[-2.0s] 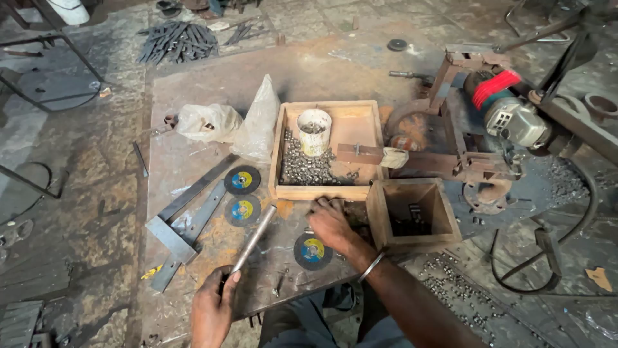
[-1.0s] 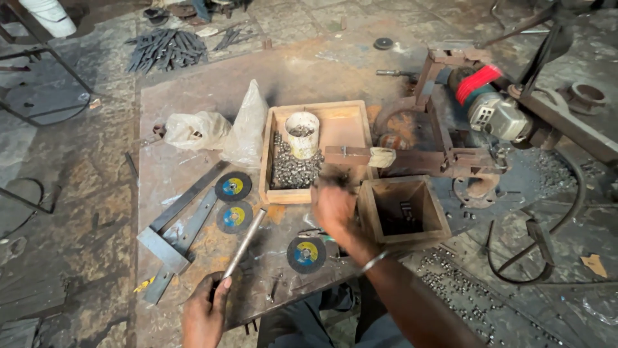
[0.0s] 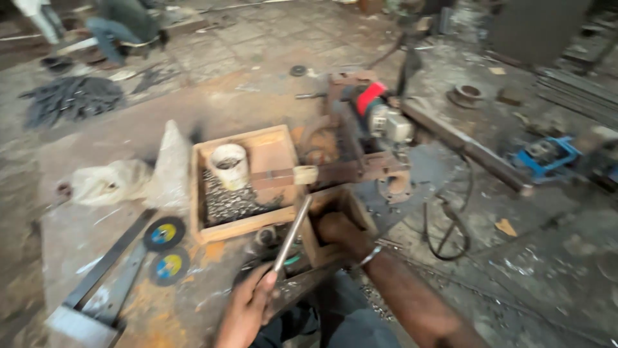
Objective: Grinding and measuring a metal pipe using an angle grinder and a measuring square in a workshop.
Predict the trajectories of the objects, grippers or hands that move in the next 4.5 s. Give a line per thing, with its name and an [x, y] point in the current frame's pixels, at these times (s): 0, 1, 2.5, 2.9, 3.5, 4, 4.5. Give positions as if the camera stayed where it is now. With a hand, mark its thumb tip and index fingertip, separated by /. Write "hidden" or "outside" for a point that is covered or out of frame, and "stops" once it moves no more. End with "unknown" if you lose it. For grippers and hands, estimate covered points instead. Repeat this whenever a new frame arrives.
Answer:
shiny metal pipe: [286, 249] [359, 218] [257, 286] [261, 290] [288, 230] [337, 168] [344, 162]
small metal piece: hidden hidden [296, 240] [301, 250] [341, 200] hidden hidden
left hand: [272, 276]/[277, 267] [359, 226]/[363, 219] [242, 311]/[240, 293] [245, 317]/[242, 296] [275, 248]/[270, 238] [339, 172]/[333, 167] [348, 165]/[344, 159]
right hand: [337, 230]/[335, 230] [311, 223]/[313, 212] [304, 245]/[302, 235] [307, 253]/[300, 246] [428, 190]/[445, 155] [481, 141]/[502, 128] [493, 127]/[505, 121]

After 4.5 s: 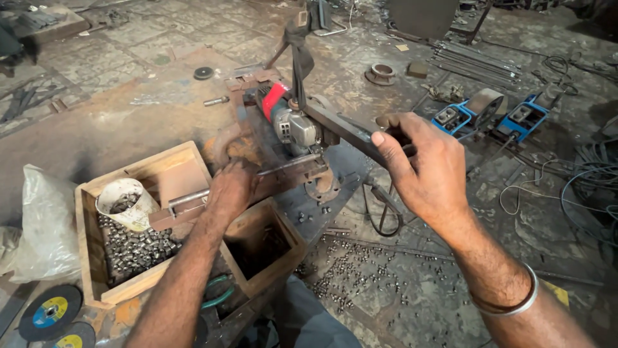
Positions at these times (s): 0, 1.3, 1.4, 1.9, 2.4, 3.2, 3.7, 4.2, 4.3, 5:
shiny metal pipe: [255, 177] [246, 183] [245, 181] [242, 180] [240, 180] [237, 178] [239, 178] [239, 179] [239, 180] [244, 182]
angle grinder with red band and lever handle: [288, 119] [280, 124] [280, 124] [277, 123] [277, 124] [276, 123] [276, 123] [276, 123] [276, 124] [282, 119]
left hand: [260, 179]/[255, 173] [264, 178]/[253, 179] [262, 177]/[256, 174] [262, 176]/[252, 176] [264, 175]/[252, 173] [263, 172]/[254, 169] [262, 172]/[253, 170] [261, 172]/[256, 163] [263, 172]/[255, 170] [266, 169]/[268, 170]
right hand: [375, 135]/[388, 124] [362, 206]/[347, 172] [366, 208]/[347, 178] [362, 206]/[349, 196] [363, 205]/[350, 195] [366, 213]/[350, 198] [365, 213]/[348, 198] [365, 211]/[350, 198] [366, 212]/[349, 198] [376, 208]/[368, 197]

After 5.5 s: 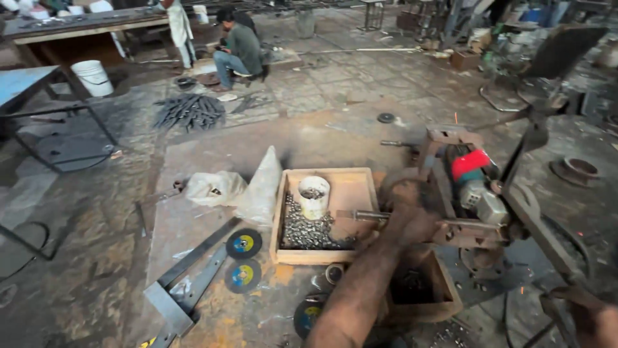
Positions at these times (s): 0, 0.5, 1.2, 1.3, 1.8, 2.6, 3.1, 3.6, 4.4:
shiny metal pipe: [425, 221] [425, 223] [421, 218] [423, 217] [381, 246] [243, 332] [243, 333] [243, 330] [247, 335]
green-handled pliers: hidden hidden [328, 296] [328, 296] [328, 296] [328, 296] [329, 295] [332, 305] [327, 318]
left hand: [444, 228]/[431, 226] [441, 231]/[429, 231] [430, 222]/[424, 214] [432, 220]/[425, 213] [375, 253]/[369, 237] outside/[224, 346] outside outside outside

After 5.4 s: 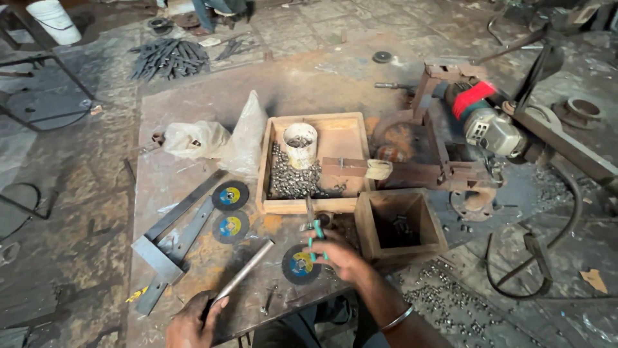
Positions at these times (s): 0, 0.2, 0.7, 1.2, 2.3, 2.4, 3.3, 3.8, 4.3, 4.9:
shiny metal pipe: [236, 280] [246, 275] [403, 237] [463, 216] [280, 262] [283, 262] [300, 269] [315, 276] [323, 259] [415, 170]
green-handled pliers: [316, 230] [308, 247] [322, 247] stops
small metal piece: hidden hidden hidden hidden hidden hidden [375, 223] [368, 243] hidden hidden
left hand: [224, 304]/[211, 297] [237, 295]/[228, 287] [403, 242]/[409, 235] [473, 208]/[472, 214] [261, 287]/[262, 269] [264, 287]/[264, 270] [284, 290]/[285, 271] [293, 298]/[297, 274] [303, 279]/[304, 260] [419, 174]/[418, 167]
right hand: [308, 251]/[302, 240] [317, 258]/[312, 246] [321, 283]/[326, 265] [315, 290]/[319, 278] [379, 238]/[375, 232] [377, 236]/[373, 232] [381, 229]/[377, 221] [372, 249]/[367, 238] [397, 238]/[400, 230] outside

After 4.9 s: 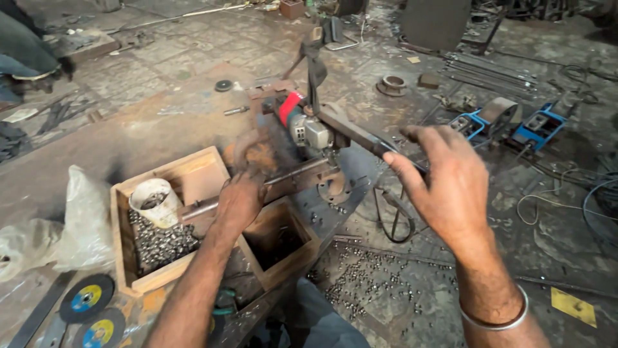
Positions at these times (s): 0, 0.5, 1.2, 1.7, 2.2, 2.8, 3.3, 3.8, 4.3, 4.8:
shiny metal pipe: [261, 186] [269, 176] [269, 179] [267, 177] [264, 175] stops
left hand: [266, 188]/[263, 181] [276, 178]/[272, 173] [278, 176]/[277, 174] [285, 174]/[270, 178] [284, 172]/[274, 173] [283, 172]/[273, 173] [280, 174]/[269, 177] [283, 171]/[274, 174] stops
right hand: [387, 157]/[412, 132] [388, 155]/[409, 132] [376, 156]/[395, 141] [376, 186]/[387, 162] [373, 193]/[381, 164] [370, 193]/[378, 165] [368, 196]/[376, 168] stops

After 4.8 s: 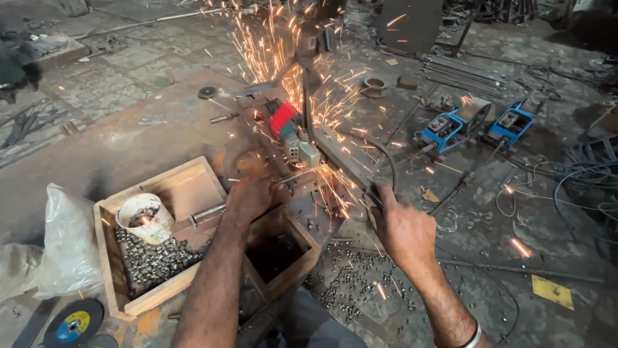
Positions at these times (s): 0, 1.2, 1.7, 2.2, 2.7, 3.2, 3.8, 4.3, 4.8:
shiny metal pipe: [259, 191] [258, 193] [259, 192] [264, 186] [221, 278] outside outside outside outside
green-handled pliers: hidden hidden hidden hidden [214, 334] [201, 336] [207, 304] [201, 344] outside
left hand: [280, 187]/[271, 185] [283, 186]/[272, 185] [281, 187]/[271, 188] [274, 188]/[268, 178] [216, 294]/[209, 282] outside outside outside outside
right hand: [372, 211]/[379, 184] [372, 212]/[379, 187] [375, 200]/[387, 171] [381, 144]/[398, 128] [378, 244]/[392, 231] outside/[207, 331] [203, 320]/[214, 309] outside/[201, 346] outside

